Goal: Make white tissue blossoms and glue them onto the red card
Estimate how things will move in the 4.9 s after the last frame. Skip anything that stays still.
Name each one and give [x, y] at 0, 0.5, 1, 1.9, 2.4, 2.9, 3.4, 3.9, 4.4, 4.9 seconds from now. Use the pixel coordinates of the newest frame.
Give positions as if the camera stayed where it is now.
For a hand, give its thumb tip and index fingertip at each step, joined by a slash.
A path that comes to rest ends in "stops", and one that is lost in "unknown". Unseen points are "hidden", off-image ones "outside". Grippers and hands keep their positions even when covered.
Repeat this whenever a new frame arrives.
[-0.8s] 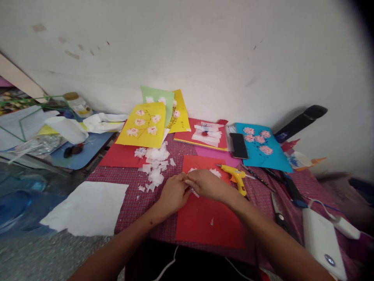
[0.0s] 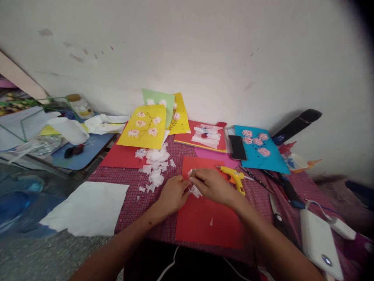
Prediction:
pointed wooden stick: [207, 191] [238, 215] [234, 217] [204, 210] [215, 217] [232, 216] [231, 216] [231, 215] [230, 214] [221, 211]
left hand: [188, 189]/[190, 188] [187, 194]/[192, 190] [190, 192]/[189, 191] [187, 191]/[187, 195] [167, 174]/[167, 176] [183, 190]/[192, 186] [182, 189]/[191, 187] [182, 190]/[191, 186] [183, 190]/[191, 189] [185, 193]/[195, 189]
right hand: [192, 178]/[193, 184] [235, 215]/[234, 213] [231, 217]/[229, 215] [202, 210]/[196, 205] [213, 220]/[207, 213] [227, 216]/[225, 212] [226, 216]/[223, 212] [227, 216]/[224, 212] [225, 213]/[222, 210] [218, 211]/[212, 209]

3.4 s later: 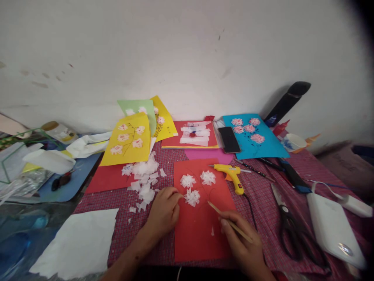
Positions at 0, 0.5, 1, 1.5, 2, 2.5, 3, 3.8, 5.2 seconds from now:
pointed wooden stick: [230, 222] [230, 222] [228, 220] [216, 221] [211, 225] [213, 216] [219, 211] [223, 212] [202, 184]
left hand: [174, 202]/[184, 197] [174, 202]/[184, 196] [176, 202]/[184, 199] [178, 206]/[188, 198] [176, 206]/[186, 196] [178, 210]/[188, 199] [176, 202]/[183, 193] [177, 201]/[186, 190] [178, 204]/[184, 201]
right hand: [224, 223]/[221, 219] [225, 224]/[222, 219] [223, 221]/[220, 216] [212, 223]/[207, 221] [207, 225]/[200, 221] [208, 216]/[203, 213] [218, 215]/[214, 209] [219, 214]/[215, 208] [202, 185]/[199, 188]

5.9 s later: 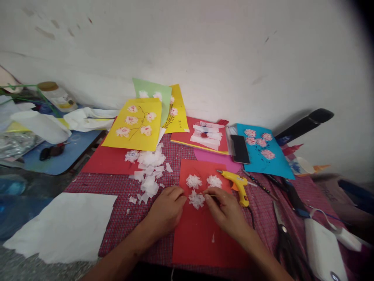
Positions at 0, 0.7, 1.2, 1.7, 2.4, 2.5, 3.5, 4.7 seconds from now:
pointed wooden stick: [212, 196] [222, 219] [228, 230] [222, 232] stops
yellow hot glue gun: [238, 181] [238, 181] [238, 181] [237, 182] [232, 180] [227, 180] [216, 180] [255, 186]
small white tissue square: hidden hidden [141, 180] [185, 194] [188, 205] stops
left hand: [181, 203]/[187, 204] [152, 188]/[150, 181] [142, 183]/[144, 183] [180, 192]/[181, 195] [184, 203]/[184, 209] stops
right hand: [208, 197]/[204, 198] [223, 223]/[219, 218] [229, 233]/[220, 224] [242, 193]/[244, 192] [231, 187]/[232, 192] [225, 187]/[229, 194] [216, 189]/[225, 195] [254, 189]/[252, 198]

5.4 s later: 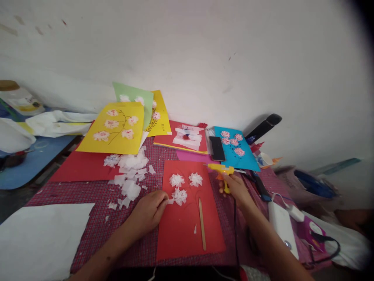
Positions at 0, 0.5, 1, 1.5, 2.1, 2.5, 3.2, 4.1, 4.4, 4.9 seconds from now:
pointed wooden stick: [202, 224] [205, 220] [204, 215] [201, 209] [204, 206] [200, 181] [191, 174] [188, 177] [188, 179] [189, 180]
yellow hot glue gun: [223, 172] [219, 178] stops
small white tissue square: [171, 201] [170, 200] [172, 199] [177, 205] [181, 215] [186, 193] hidden hidden hidden hidden
left hand: [166, 200]/[167, 205] [166, 199]/[167, 202] [169, 196]/[169, 201] [177, 200]/[177, 201] [180, 219]/[185, 218] [184, 196]/[187, 196] [180, 184]/[184, 185] [171, 213]/[173, 212] stops
right hand: [225, 173]/[220, 181] [206, 219]/[207, 216] [208, 214]/[203, 206] [196, 211]/[189, 220] [198, 206]/[193, 207] [198, 182]/[197, 189] [188, 179]/[189, 185] [186, 180]/[186, 186] [186, 184]/[186, 189] [185, 186]/[185, 191]

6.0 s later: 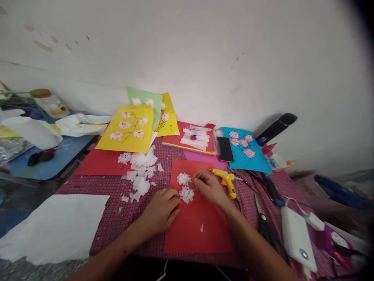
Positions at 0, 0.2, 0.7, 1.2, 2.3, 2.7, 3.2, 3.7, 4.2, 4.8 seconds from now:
pointed wooden stick: [198, 176] [200, 180] [232, 239] [229, 235] [228, 233] [227, 231] [222, 233] [212, 233] [212, 238] [208, 230]
left hand: [177, 209]/[179, 208] [178, 209]/[180, 208] [184, 210]/[189, 187] [189, 211]/[195, 190] [163, 211]/[166, 192] [162, 213]/[164, 199] [161, 217]/[163, 209] [160, 218]/[163, 212] [158, 217]/[163, 212] [162, 231]/[169, 222]
right hand: [196, 181]/[194, 182] [201, 177]/[200, 178] [222, 231]/[217, 228] [221, 230]/[216, 228] [220, 228]/[216, 227] [219, 227]/[214, 225] [218, 233]/[212, 231] [207, 235]/[202, 231] [206, 236]/[201, 239] [207, 230]/[198, 217]

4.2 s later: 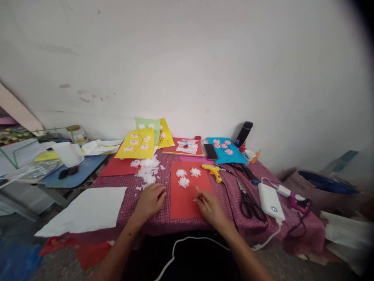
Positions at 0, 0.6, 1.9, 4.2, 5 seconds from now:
pointed wooden stick: [203, 199] [199, 193] [192, 199] [197, 196] [199, 198]
left hand: [164, 193]/[167, 191] [168, 200]/[172, 195] [168, 201]/[172, 197] [167, 198]/[165, 202] [150, 181]/[151, 180]
right hand: [198, 199]/[195, 201] [197, 192]/[191, 188] [190, 199]/[184, 194] [195, 196]/[195, 200] [194, 196]/[192, 197]

